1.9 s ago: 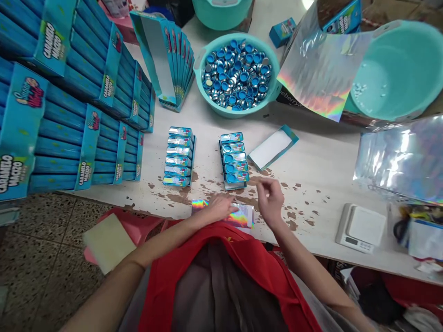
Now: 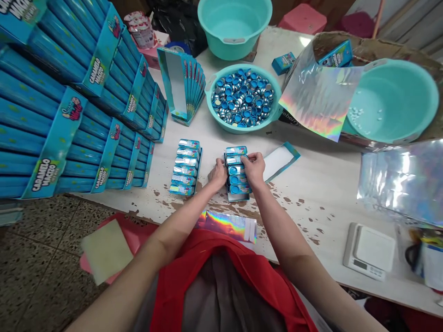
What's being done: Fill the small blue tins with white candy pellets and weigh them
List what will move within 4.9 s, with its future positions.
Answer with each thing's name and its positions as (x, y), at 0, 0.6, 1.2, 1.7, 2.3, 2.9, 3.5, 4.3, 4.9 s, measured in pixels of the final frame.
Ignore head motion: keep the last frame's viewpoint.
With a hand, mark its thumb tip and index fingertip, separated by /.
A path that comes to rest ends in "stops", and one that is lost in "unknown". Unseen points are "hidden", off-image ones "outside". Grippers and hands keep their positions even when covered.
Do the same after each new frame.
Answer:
left hand: (224, 166)/(223, 163) (237, 217)/(236, 221) (246, 211)/(249, 211) (226, 170)/(229, 168) (226, 196)/(222, 198) (233, 213)/(234, 218) (235, 195)/(235, 195) (223, 185)/(222, 184) (231, 213)/(229, 217)
right hand: (243, 156)/(248, 156) (243, 225)/(240, 216) (257, 215)/(261, 219) (240, 167)/(240, 168) (258, 175)/(263, 174) (240, 232)/(237, 230) (243, 192)/(243, 193) (251, 176)/(252, 176) (237, 222)/(236, 213)

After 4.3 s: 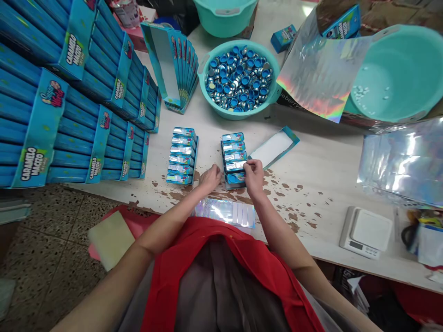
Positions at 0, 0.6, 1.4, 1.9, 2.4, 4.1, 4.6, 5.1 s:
blue display tray of candy boxes: (182, 156) (182, 156) (182, 156) (182, 156) (182, 156) outside outside outside
blue display tray of candy boxes: (235, 160) (235, 160) (235, 160) (235, 160) (233, 157) (207, 167) stops
left hand: (220, 174)/(219, 173) (228, 200)/(227, 204) (238, 203)/(240, 200) (226, 176)/(227, 174) (238, 181)/(225, 164) unknown
right hand: (247, 162)/(249, 163) (235, 209)/(233, 200) (244, 205)/(249, 209) (239, 174)/(241, 175) (240, 171)/(249, 158) outside outside (252, 199)/(254, 193)

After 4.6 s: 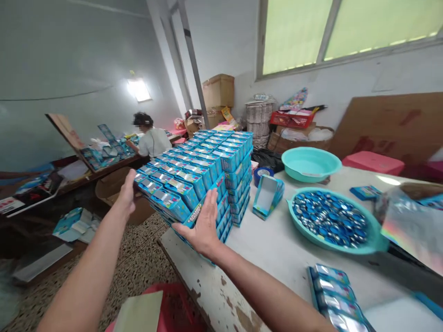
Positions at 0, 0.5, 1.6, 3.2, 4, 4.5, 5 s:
blue display tray of candy boxes: (174, 198) (166, 188) (166, 188) (166, 188) (166, 188) hidden hidden
blue display tray of candy boxes: (336, 300) (336, 300) (341, 309) (248, 232) stops
holographic sticker sheet with white backing: outside outside outside (257, 316) outside outside outside
empty teal and white display tray: (408, 314) (408, 314) (408, 314) (302, 260) (263, 194) (260, 191) (260, 191)
left hand: (133, 168)/(145, 175) (201, 288)/(196, 291) outside (225, 290)/(217, 280) unknown
right hand: (172, 226)/(210, 190) outside outside/(333, 317) (315, 272)/(313, 259) (258, 203)/(273, 199) outside unknown

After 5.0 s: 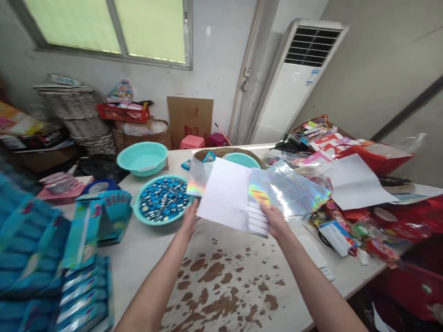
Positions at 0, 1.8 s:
holographic sticker sheet with white backing: (232, 196) (288, 186)
teal basin with white candy pellets: (242, 160) (256, 164)
right hand: (255, 204)/(257, 204) (294, 180)/(299, 176)

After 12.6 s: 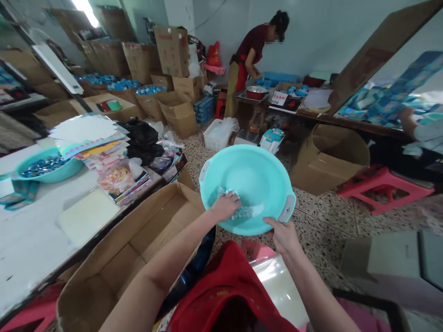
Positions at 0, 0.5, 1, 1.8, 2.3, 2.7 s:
teal basin with white candy pellets: (246, 189) (232, 144) (225, 122) (184, 96) (152, 85) (136, 81)
left hand: (236, 207)/(236, 206) (241, 172)/(239, 170) (228, 141)/(228, 142) (183, 108)/(182, 109) (153, 99)/(154, 101) (143, 92)/(144, 93)

